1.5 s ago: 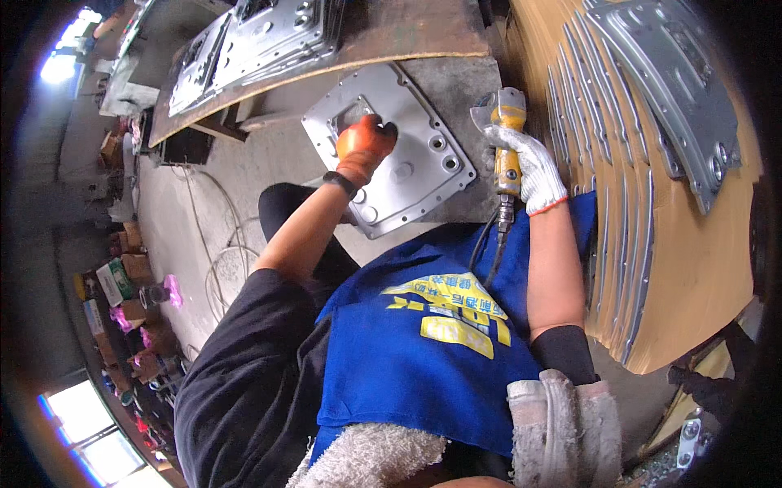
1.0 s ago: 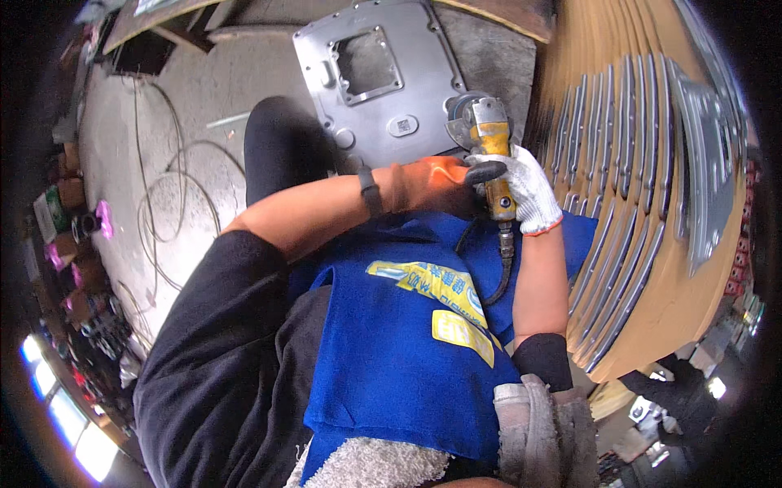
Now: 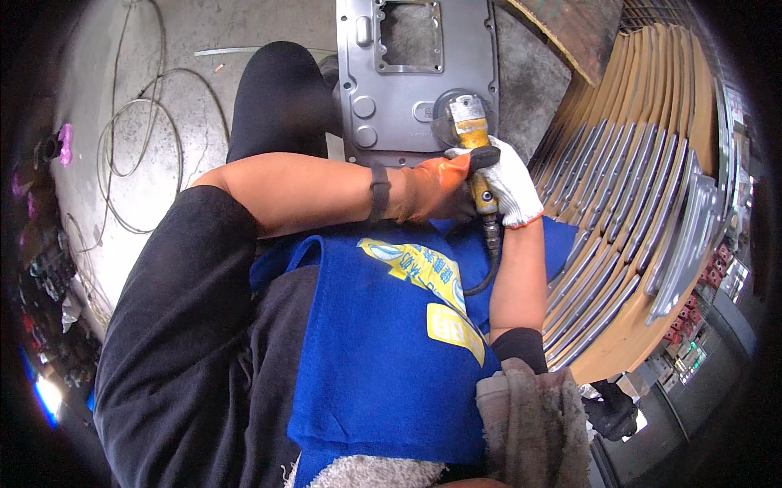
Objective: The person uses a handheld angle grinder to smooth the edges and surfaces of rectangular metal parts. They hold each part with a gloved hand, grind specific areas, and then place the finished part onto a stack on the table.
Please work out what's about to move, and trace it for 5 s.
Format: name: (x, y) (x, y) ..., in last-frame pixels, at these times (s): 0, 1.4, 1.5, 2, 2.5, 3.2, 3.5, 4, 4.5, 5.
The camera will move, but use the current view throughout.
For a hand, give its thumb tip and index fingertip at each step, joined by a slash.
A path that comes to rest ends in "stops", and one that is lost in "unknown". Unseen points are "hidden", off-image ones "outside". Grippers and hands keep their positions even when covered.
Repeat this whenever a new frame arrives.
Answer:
yellow angle grinder: (473, 149) (467, 162) (476, 161) (462, 153) (465, 159) (463, 150) (483, 152) (478, 149) (475, 157) (503, 163)
left hand: (486, 149)/(504, 171) (484, 171)/(494, 185) (491, 175)/(496, 188) (480, 169)/(485, 172) (480, 174)/(488, 182) (485, 162)/(494, 177) (503, 164)/(502, 184) (497, 164)/(495, 176) (488, 168)/(494, 182) (505, 199)/(501, 206)
right hand: (456, 154)/(455, 145) (453, 173)/(449, 160) (456, 171)/(453, 159) (444, 169)/(444, 154) (448, 175)/(447, 159) (446, 164)/(444, 151) (464, 157)/(461, 149) (458, 153)/(455, 147) (454, 164)/(450, 155) (486, 165)/(481, 161)

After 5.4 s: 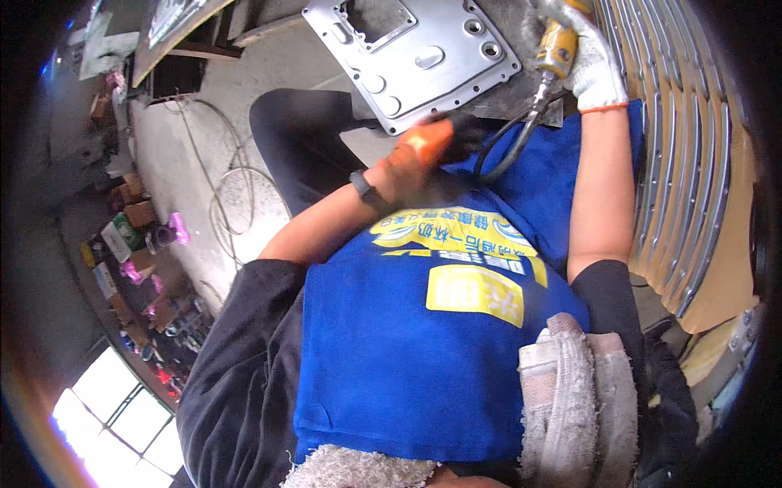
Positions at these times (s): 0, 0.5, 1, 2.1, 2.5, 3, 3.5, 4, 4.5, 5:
yellow angle grinder: (560, 37) (593, 41) (593, 37) (592, 36) (582, 36) (583, 38) (575, 27) (573, 30) (564, 23) (575, 18)
rectangular metal plate with cutout: (413, 44) (413, 44) (410, 42) (409, 62) (341, 39) outside outside stops
left hand: (451, 123)/(471, 120) (329, 65)/(329, 61) (419, 11)/(401, 23) (401, 59)/(402, 48) (296, 36)/(316, 24) outside outside outside unknown
right hand: (553, 7)/(545, 8) (594, 12)/(585, 12) (594, 14)/(587, 11) (590, 12)/(585, 13) (582, 16)/(574, 15) (575, 22)/(572, 27) (567, 15)/(563, 20) (559, 14)/(555, 21) (555, 3)/(548, 14) outside/(558, 5)

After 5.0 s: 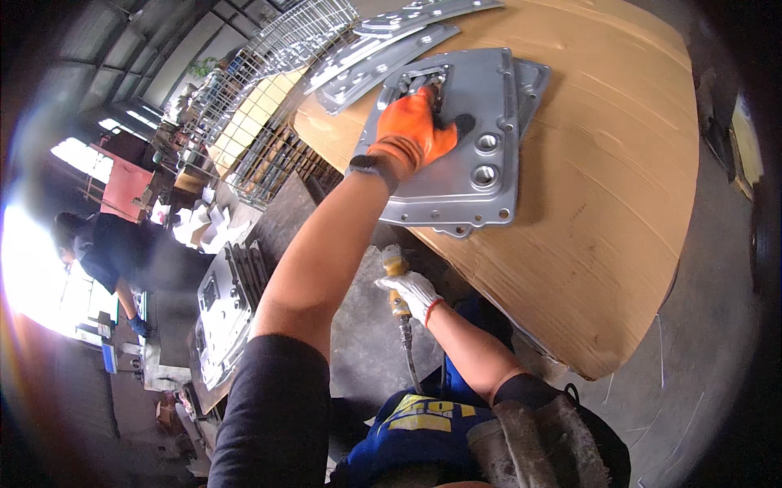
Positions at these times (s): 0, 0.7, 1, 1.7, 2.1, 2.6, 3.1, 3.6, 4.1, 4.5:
yellow angle grinder: (396, 283) (400, 282) (402, 277) (398, 288) (396, 290) (386, 311) (391, 352) (394, 352) (393, 356) (389, 351)
rectangular metal plate with cutout: (442, 137) (393, 150) (260, 255) (323, 410) (358, 366) (362, 355) (351, 362) stops
left hand: (456, 119)/(432, 103) (394, 103)/(398, 106) (230, 267)/(249, 237) (301, 391)/(312, 391) (333, 352)/(339, 362) (333, 342)/(335, 348) (403, 387)/(416, 368) (402, 354)/(419, 347) (404, 362)/(414, 350) (395, 350)/(417, 343)
right hand: (379, 281)/(386, 283) (380, 275)/(391, 277) (377, 281)/(388, 287) (383, 285)/(386, 286) (381, 289)/(385, 288) (371, 310)/(372, 309) (385, 358)/(389, 356) (394, 363)/(393, 359) (398, 372)/(395, 363) (389, 365)/(387, 358)

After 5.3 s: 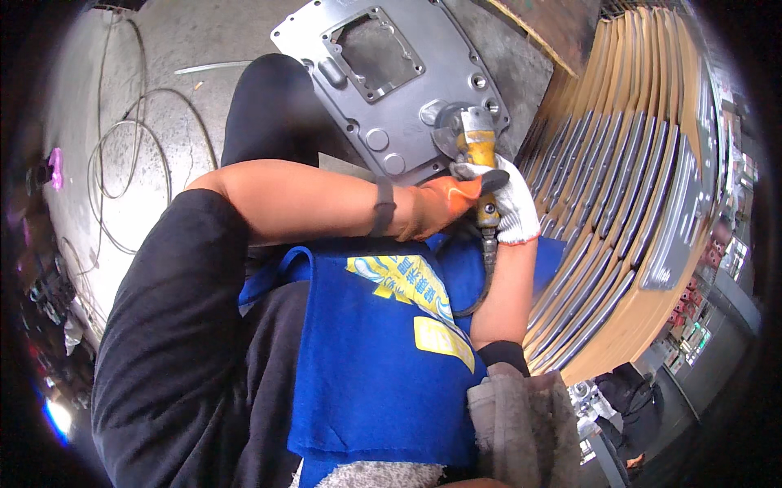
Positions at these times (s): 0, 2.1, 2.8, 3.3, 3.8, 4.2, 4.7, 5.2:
yellow angle grinder: (480, 159) (472, 166) (465, 160) (473, 158) (477, 157) (464, 162) (539, 173) (548, 161)
left hand: (495, 177)/(494, 184) (492, 195)/(490, 199) (484, 185)/(480, 185) (494, 182)/(489, 191) (492, 181)/(488, 188) (482, 188)/(482, 194) (454, 146)/(451, 133) (427, 80)/(393, 71)
right hand: (464, 164)/(458, 149) (458, 178)/(456, 163) (452, 169)/(447, 153) (459, 164)/(454, 153) (462, 164)/(456, 151) (454, 172)/(449, 161) (535, 168)/(526, 158) (553, 151)/(546, 144)

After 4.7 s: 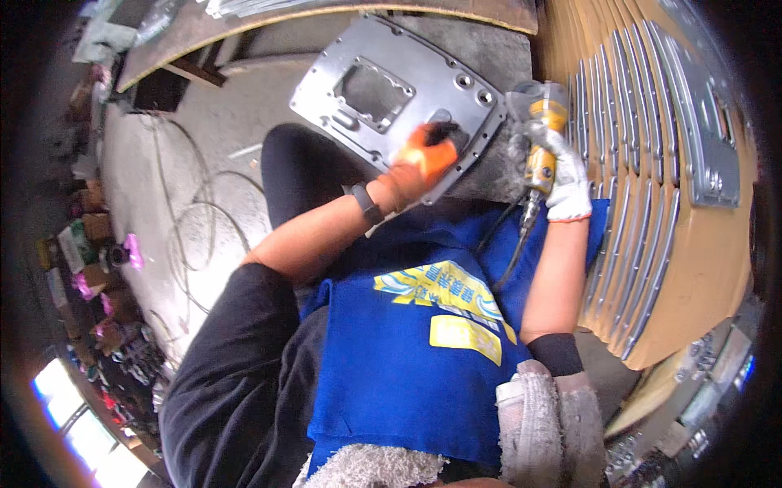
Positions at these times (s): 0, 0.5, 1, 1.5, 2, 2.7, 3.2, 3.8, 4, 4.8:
yellow angle grinder: (544, 137) (554, 124) (564, 122) (563, 123) (554, 115) (549, 108) (545, 107) (545, 109) (551, 106) (575, 115)
rectangular metal plate with cutout: (398, 110) (401, 106) (403, 126) (409, 124) (349, 72) outside outside stops
left hand: (458, 143)/(456, 134) (426, 100)/(398, 104) (397, 96)/(397, 109) (388, 116)/(385, 111) (314, 75)/(307, 51) outside outside unknown
right hand: (536, 132)/(528, 129) (551, 112)/(546, 109) (558, 110)/(556, 106) (563, 106)/(561, 104) (549, 100)/(547, 101) (540, 99)/(541, 101) (536, 96)/(537, 99) (537, 93)/(536, 99) (540, 91)/(538, 98) (578, 99)/(569, 101)

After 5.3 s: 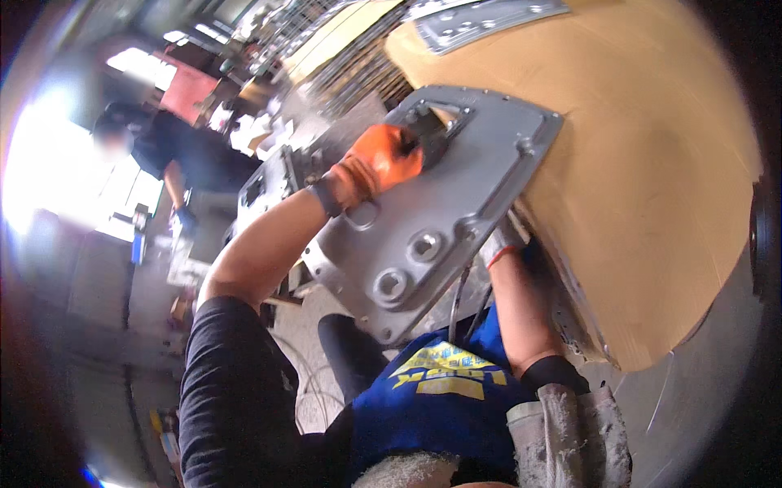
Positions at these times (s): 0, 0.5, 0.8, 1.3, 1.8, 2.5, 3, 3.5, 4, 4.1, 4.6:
yellow angle grinder: (473, 214) (474, 215) (476, 215) (466, 219) (454, 235) (418, 248) (417, 257) (412, 253) (410, 255) (412, 258) (411, 264)
rectangular metal plate with cutout: (428, 205) (341, 318) (368, 308) (388, 279) (386, 265) (376, 275) stops
left hand: (419, 156)/(409, 163) (320, 297)/(321, 303) (352, 292)/(348, 294) (366, 264)/(374, 274) (385, 261)/(389, 265) (417, 271)/(440, 267) (419, 279)/(433, 265) (427, 278)/(434, 266) (418, 275)/(428, 264) (423, 282)/(429, 265) (419, 281)/(433, 269)
right hand: (466, 191)/(468, 196) (459, 206)/(462, 207) (464, 207)/(463, 208) (453, 212)/(453, 212) (441, 235)/(441, 237) (409, 257)/(413, 253) (415, 267)/(420, 262) (405, 265)/(411, 260) (406, 265)/(411, 261) (407, 270)/(412, 265) (408, 277)/(414, 270)

